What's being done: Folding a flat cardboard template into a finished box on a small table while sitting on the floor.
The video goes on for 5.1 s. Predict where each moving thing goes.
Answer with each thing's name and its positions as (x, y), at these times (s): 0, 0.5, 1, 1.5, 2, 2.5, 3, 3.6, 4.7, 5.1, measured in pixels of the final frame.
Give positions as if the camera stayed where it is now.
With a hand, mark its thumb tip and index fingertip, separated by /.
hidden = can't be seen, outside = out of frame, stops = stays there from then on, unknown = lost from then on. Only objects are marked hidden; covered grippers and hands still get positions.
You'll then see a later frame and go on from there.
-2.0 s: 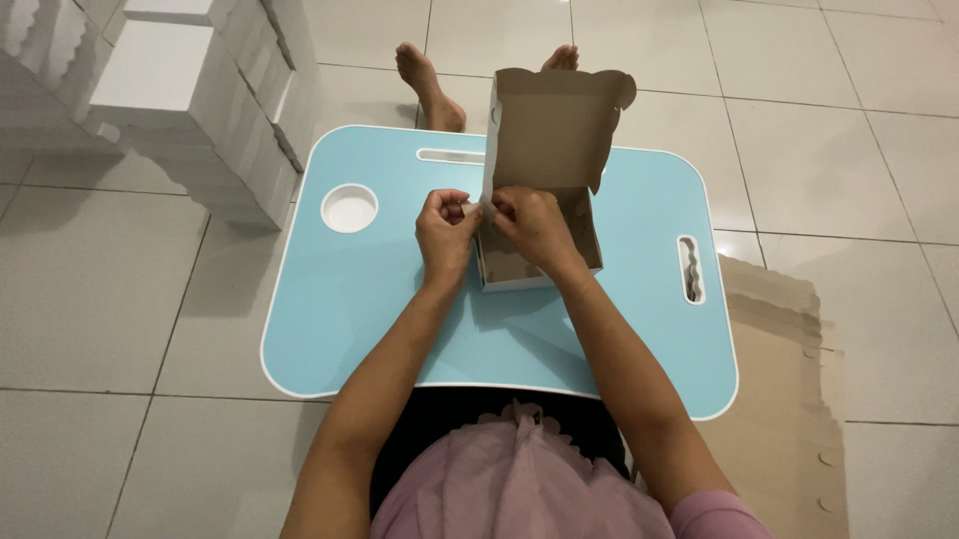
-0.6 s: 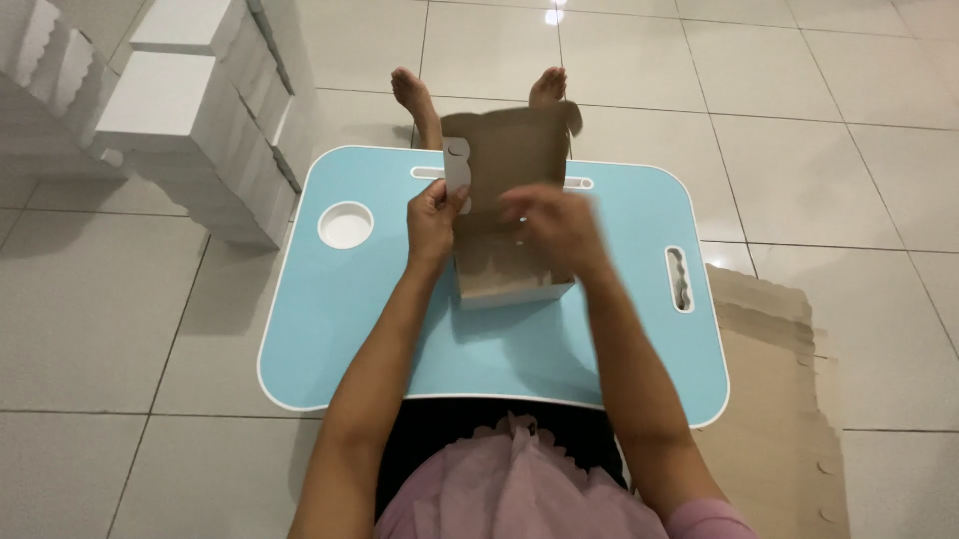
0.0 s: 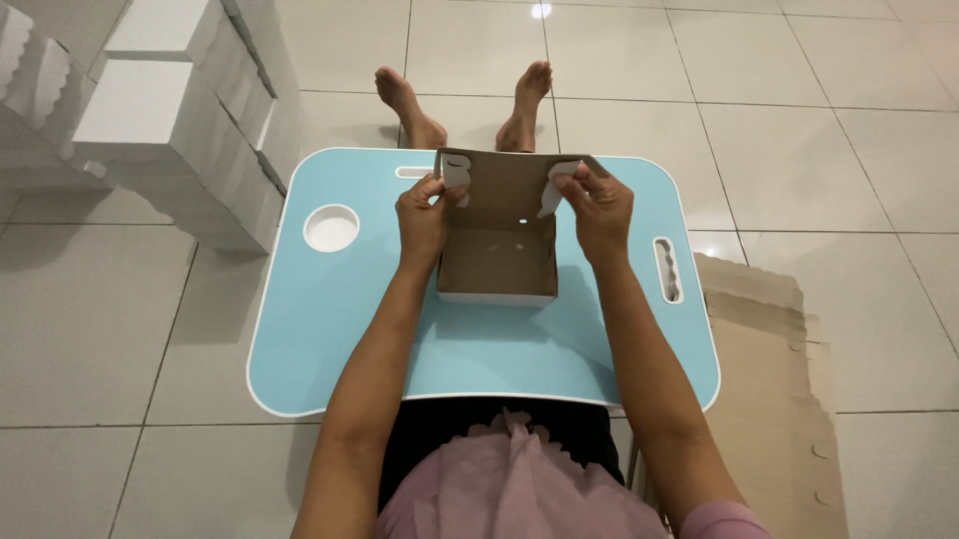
white cardboard box with scalloped lid: (501, 229) (515, 220) (495, 220) (469, 208) (459, 208) (457, 205) (457, 203) (460, 204) (503, 218) (550, 233)
left hand: (467, 185)/(467, 186) (528, 203)/(509, 196) (533, 165)/(524, 148) (528, 191)/(523, 181) (519, 194)/(505, 177) (528, 200)/(513, 193) (529, 207)/(529, 192) (532, 202)/(531, 195) (463, 183)/(443, 137) (520, 199)/(494, 179)
right hand: (558, 180)/(559, 179) (527, 187)/(556, 154) (530, 193)/(553, 173) (538, 193)/(540, 187) (535, 197)/(528, 187) (533, 201)/(532, 195) (529, 205)/(544, 175) (534, 208)/(543, 181) (572, 170)/(586, 157) (510, 217)/(528, 196)

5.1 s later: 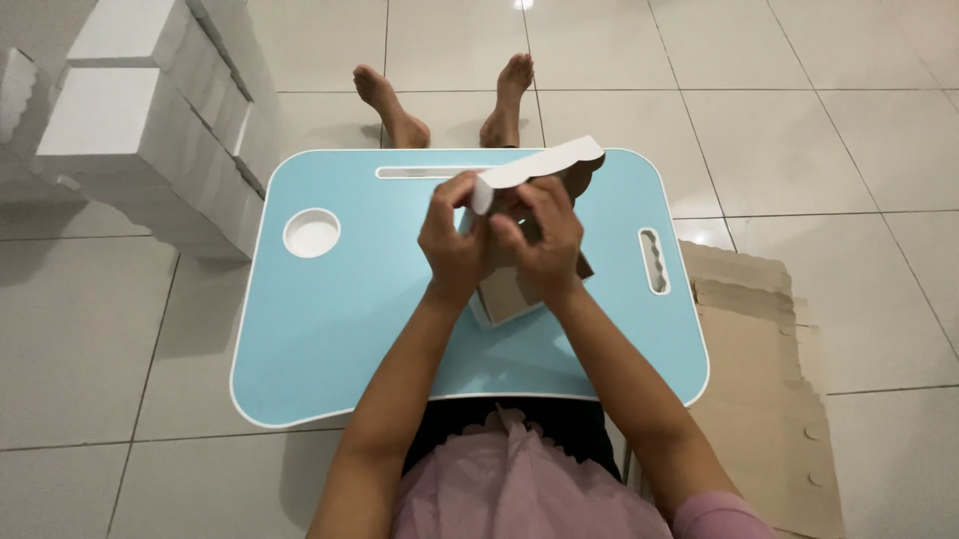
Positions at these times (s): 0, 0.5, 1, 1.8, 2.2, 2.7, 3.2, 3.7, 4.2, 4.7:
white cardboard box with scalloped lid: (532, 229) (531, 232) (524, 219) (522, 207) (518, 208) (518, 204) (495, 215) (483, 232) (496, 220) (499, 223)
left hand: (500, 195)/(473, 176) (485, 190)/(487, 191) (466, 181)/(469, 170) (467, 182)/(468, 175) (470, 183)/(470, 183) (454, 176)/(452, 176) (418, 170)/(421, 171) (427, 202)/(431, 175) (431, 202)/(437, 188) (436, 215)/(444, 184)
right hand: (491, 214)/(508, 192) (515, 170)/(509, 171) (488, 179)/(483, 165) (488, 180)/(489, 177) (488, 188)/(488, 182) (474, 192)/(472, 165) (523, 187)/(557, 143) (537, 195)/(521, 186) (538, 185)/(527, 171) (531, 197)/(526, 163)

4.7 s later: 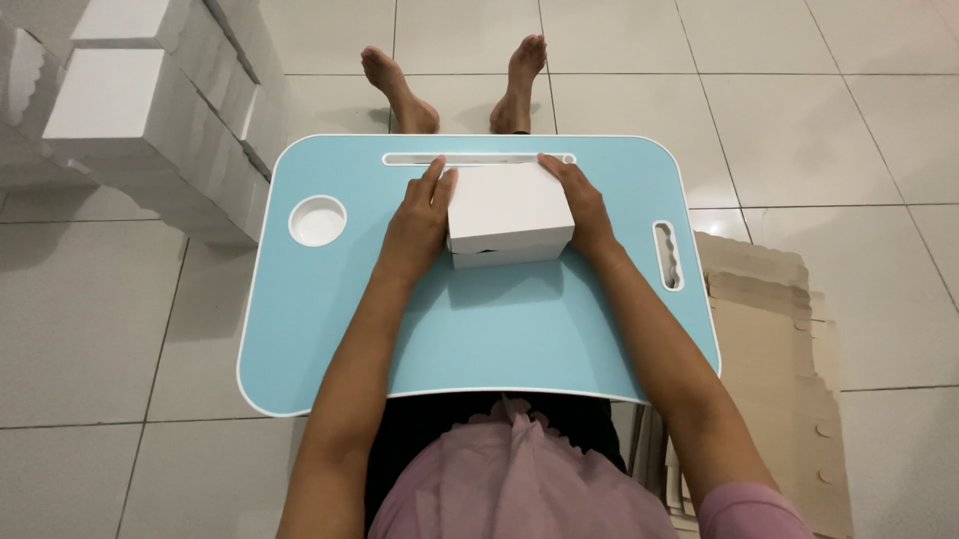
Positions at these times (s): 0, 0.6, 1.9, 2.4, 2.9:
white cardboard box with scalloped lid: (508, 213) (505, 211) (491, 184) (489, 178) (480, 181)
left hand: (443, 204)/(452, 171) (444, 248)/(466, 174) (532, 196)/(547, 180) (534, 202)/(546, 179) (449, 171)/(416, 130)
right hand: (541, 187)/(537, 151) (561, 192)/(574, 133) (554, 215)/(551, 205) (548, 213)/(546, 207) (523, 180)/(545, 134)

